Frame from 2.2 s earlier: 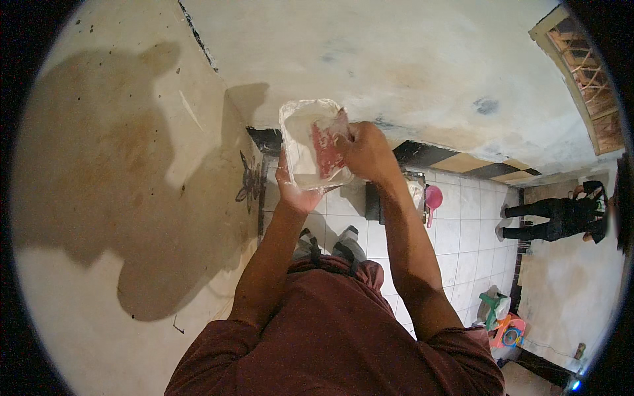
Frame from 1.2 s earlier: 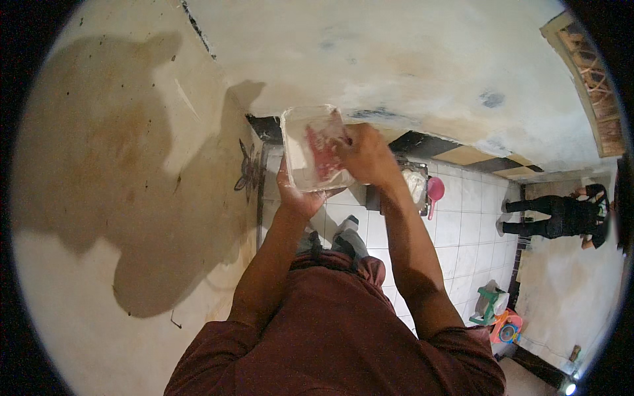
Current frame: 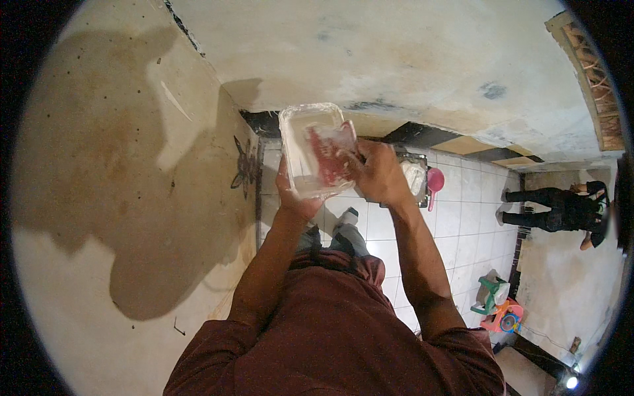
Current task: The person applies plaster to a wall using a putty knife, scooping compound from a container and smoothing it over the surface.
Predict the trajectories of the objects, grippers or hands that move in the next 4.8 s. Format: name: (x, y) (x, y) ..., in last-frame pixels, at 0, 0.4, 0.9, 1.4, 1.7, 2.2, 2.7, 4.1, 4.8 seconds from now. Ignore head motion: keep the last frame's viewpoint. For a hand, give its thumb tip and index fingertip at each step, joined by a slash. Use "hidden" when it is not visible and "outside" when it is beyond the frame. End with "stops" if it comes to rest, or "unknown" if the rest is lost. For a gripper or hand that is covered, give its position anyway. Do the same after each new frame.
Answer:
white rectangular plaster container: (315, 149) (315, 147) (318, 145) (318, 141) (328, 144) stops
red plastic putty scraper: (334, 151) (333, 145) (343, 132) (349, 135) (325, 139) (340, 138) (322, 138) (345, 133) (327, 134)
right hand: (348, 152)/(353, 155) (347, 141)/(356, 142) (346, 132)/(356, 133) (358, 133)/(360, 139) (332, 137)/(340, 142) (347, 134)/(349, 143) (327, 133)/(332, 142) (352, 126)/(355, 136) (339, 129)/(341, 138)

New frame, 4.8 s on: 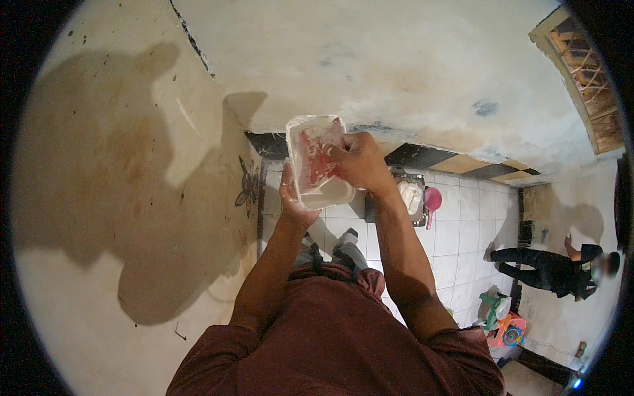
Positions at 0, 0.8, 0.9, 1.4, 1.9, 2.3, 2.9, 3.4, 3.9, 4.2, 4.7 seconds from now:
red plastic putty scraper: (323, 152) (324, 156) (327, 157) (327, 155) (332, 155) (335, 153) (342, 155) (346, 153) (346, 160) (339, 152) (328, 153)
right hand: (333, 148)/(336, 156) (333, 151)/(336, 162) (335, 150)/(339, 161) (335, 151)/(340, 159) (337, 150)/(343, 159) (348, 148)/(351, 156) (356, 146)/(357, 155) (354, 144)/(354, 151) (351, 154)/(360, 161) (345, 146)/(353, 152) (337, 150)/(345, 151)

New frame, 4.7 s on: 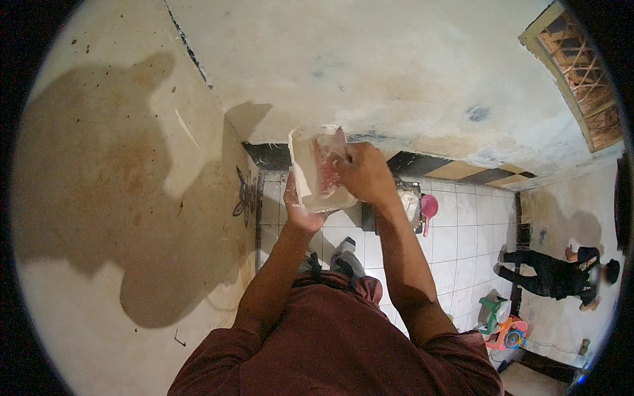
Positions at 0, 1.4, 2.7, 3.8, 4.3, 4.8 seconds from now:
red plastic putty scraper: (330, 160) (341, 150) (345, 160) (322, 163) (321, 163) (327, 167)
right hand: (340, 157)/(347, 159) (342, 152)/(355, 154) (348, 149)/(361, 155) (333, 157)/(339, 165) stops

